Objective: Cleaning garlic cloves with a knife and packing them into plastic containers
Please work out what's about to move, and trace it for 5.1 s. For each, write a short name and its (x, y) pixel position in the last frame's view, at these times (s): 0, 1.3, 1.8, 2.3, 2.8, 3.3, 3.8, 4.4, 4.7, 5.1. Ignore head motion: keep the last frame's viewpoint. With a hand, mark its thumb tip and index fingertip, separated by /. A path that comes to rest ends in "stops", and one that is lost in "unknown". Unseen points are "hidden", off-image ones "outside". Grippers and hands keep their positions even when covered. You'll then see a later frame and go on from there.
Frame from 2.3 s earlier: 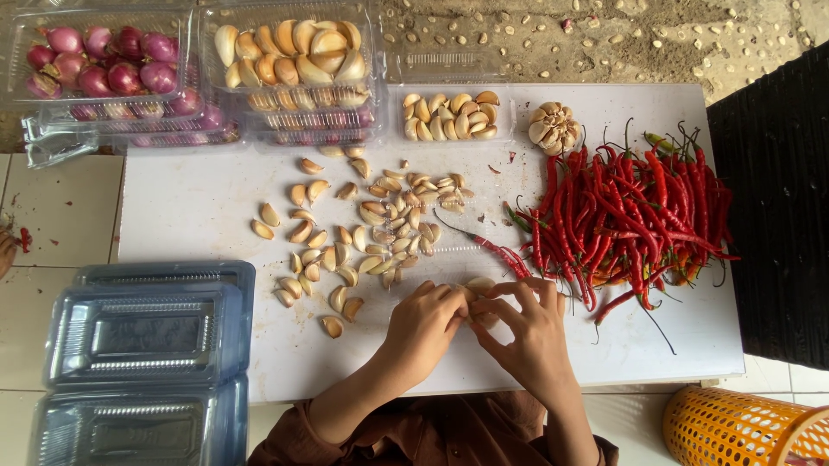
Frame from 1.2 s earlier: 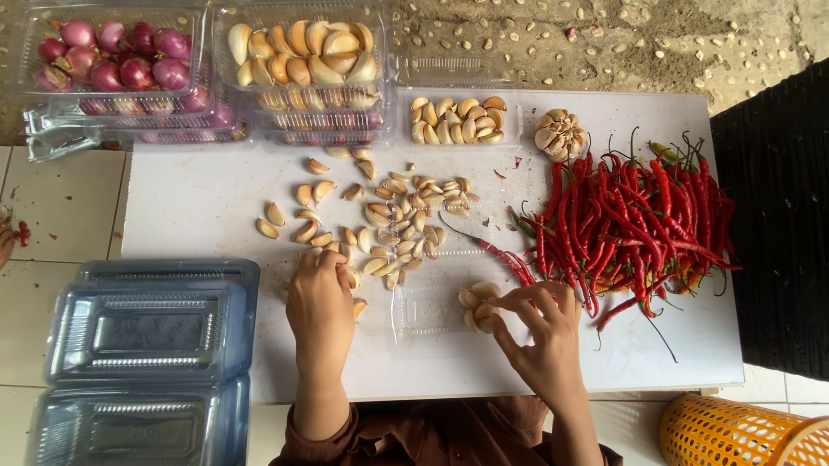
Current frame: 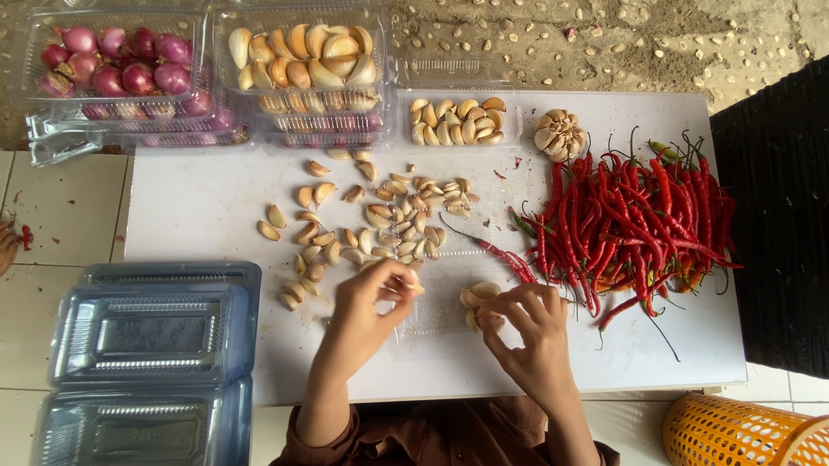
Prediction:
pale garlic clove: (413, 286) (454, 317) (457, 318) stops
left hand: (415, 296)/(412, 287) (454, 322)/(447, 326) (457, 324)/(452, 319) (457, 329)/(455, 320) (453, 334)/(458, 316) (459, 334)/(457, 316) (454, 337)/(457, 317) (452, 334)/(457, 317) (453, 335)/(457, 314) (445, 304)/(442, 293)
right hand: (482, 316)/(478, 299) (492, 318)/(499, 297) (495, 318)/(499, 299) (504, 313)/(507, 292) (509, 312)/(513, 285) (508, 312)/(511, 286) (496, 315)/(499, 288) (476, 323)/(468, 297) stops

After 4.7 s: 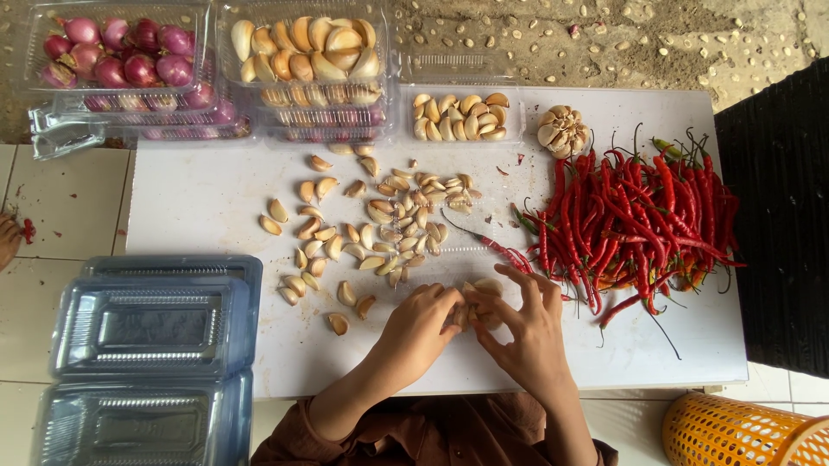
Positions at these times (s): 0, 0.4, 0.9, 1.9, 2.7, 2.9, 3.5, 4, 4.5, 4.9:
cream garlic clove: (334, 246) (334, 246) (338, 243) (449, 282) (446, 301) (450, 299) (455, 294) stops
left hand: (455, 329)/(459, 308) (447, 298)/(444, 287) (340, 260)/(335, 237) (446, 291)/(454, 288) (438, 300)/(453, 287) (439, 300)/(452, 293) (441, 298)/(459, 287) (434, 299)/(460, 284) (438, 297)/(456, 288) (438, 297)/(457, 290)
right hand: (477, 317)/(470, 291) (477, 317)/(474, 289) (473, 319)/(470, 292) (485, 318)/(486, 292) (483, 319)/(487, 294) (482, 318)/(483, 291) (477, 319)/(480, 294) stops

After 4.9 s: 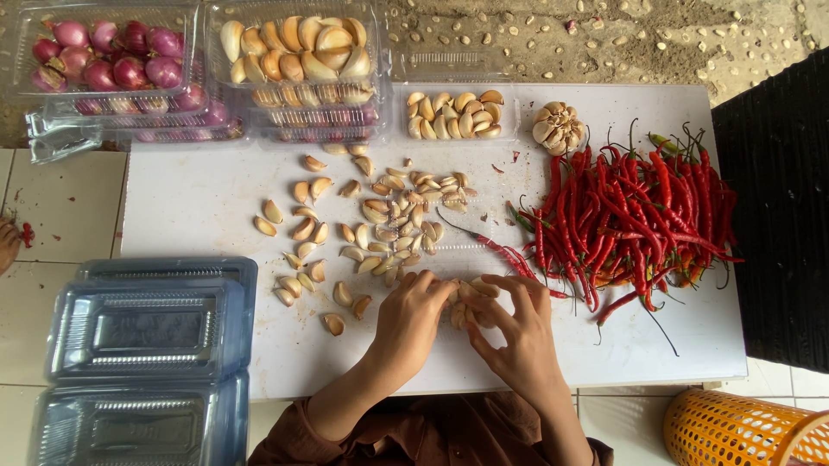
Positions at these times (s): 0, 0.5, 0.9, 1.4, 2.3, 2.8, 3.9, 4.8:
ivory garlic clove: (361, 236) (361, 236) (361, 236) (367, 235) (375, 245) (436, 298) (440, 313) (444, 313)
left hand: (432, 297)/(450, 289) (435, 296)/(448, 291) (415, 273)/(421, 258) (363, 253)/(364, 225) (370, 252)/(375, 240) (436, 305)/(449, 290) (439, 311)/(438, 308) (441, 319)/(440, 313)
right hand: (469, 318)/(469, 293) (461, 320)/(455, 313) (463, 323)/(461, 300) (469, 325)/(467, 311) (472, 325)/(472, 308) stops

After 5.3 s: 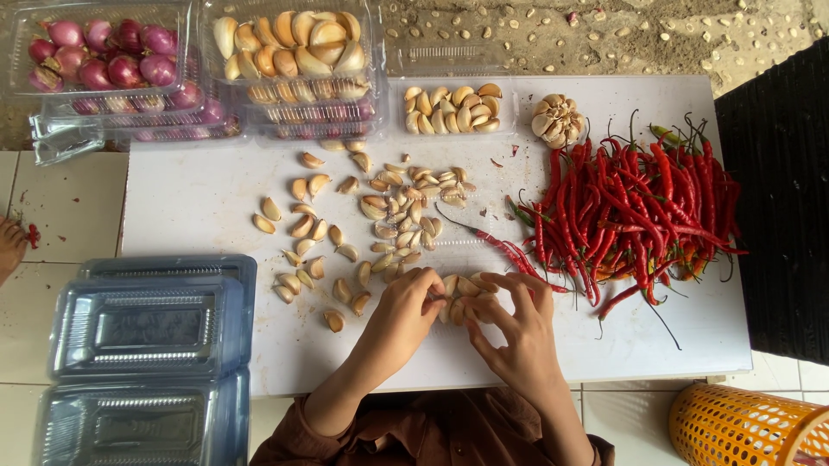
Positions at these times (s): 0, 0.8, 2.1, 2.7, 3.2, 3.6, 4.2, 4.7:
left hand: (440, 304)/(439, 298) (433, 302)/(444, 294) (436, 296)/(448, 284) (435, 297)/(451, 280) (358, 252)/(366, 230) (360, 245)/(370, 205) (357, 249)/(368, 235) (393, 249)/(388, 222)
right hand: (469, 315)/(468, 299) (447, 335)/(441, 325) (451, 332)/(447, 322) (452, 333)/(448, 325) (486, 311)/(494, 270) (487, 310)/(492, 275) (489, 312)/(487, 281) (488, 312)/(487, 282)

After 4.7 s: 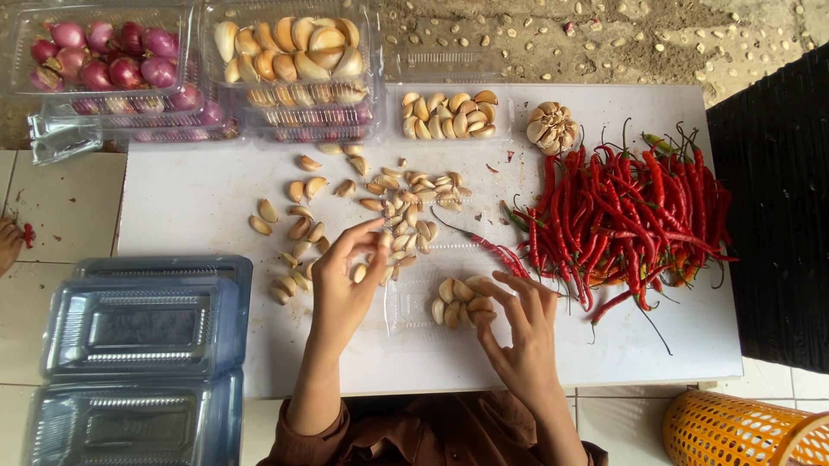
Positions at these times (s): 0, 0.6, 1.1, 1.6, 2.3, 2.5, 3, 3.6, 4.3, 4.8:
beige garlic clove: (385, 241) (422, 275) (428, 286) stops
tan garlic clove: (322, 242) (322, 242) (322, 242) (322, 242) (322, 242) (322, 242) (322, 242) (323, 250) (396, 270) (415, 302)
left hand: (386, 251)/(382, 224) (421, 280)/(432, 261) (423, 289)/(438, 277) (430, 290)/(439, 281) (429, 291)/(431, 287) (429, 289)/(432, 287) (396, 264)/(397, 256) (332, 260)/(326, 242) (399, 281)/(407, 260) (421, 306)/(426, 299)
right hand: (480, 314)/(479, 285) (478, 312)/(475, 284) (475, 314)/(474, 285) (472, 316)/(471, 285) (468, 316)/(463, 290) stops

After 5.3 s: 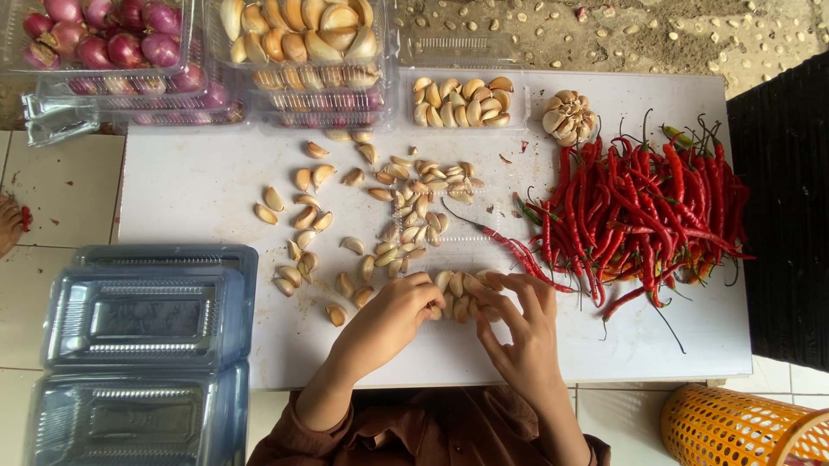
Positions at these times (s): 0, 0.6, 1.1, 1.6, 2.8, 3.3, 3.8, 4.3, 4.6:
curved pale garlic clove: (352, 245) (352, 245) (352, 245) hidden (433, 281) (427, 283) (429, 285) hidden hidden
left hand: (434, 310)/(442, 311) (419, 298)/(437, 295) (421, 296)/(442, 285) (347, 258)/(369, 224) (434, 285)/(437, 282) (427, 286)/(434, 282) (425, 281)/(422, 289) stops

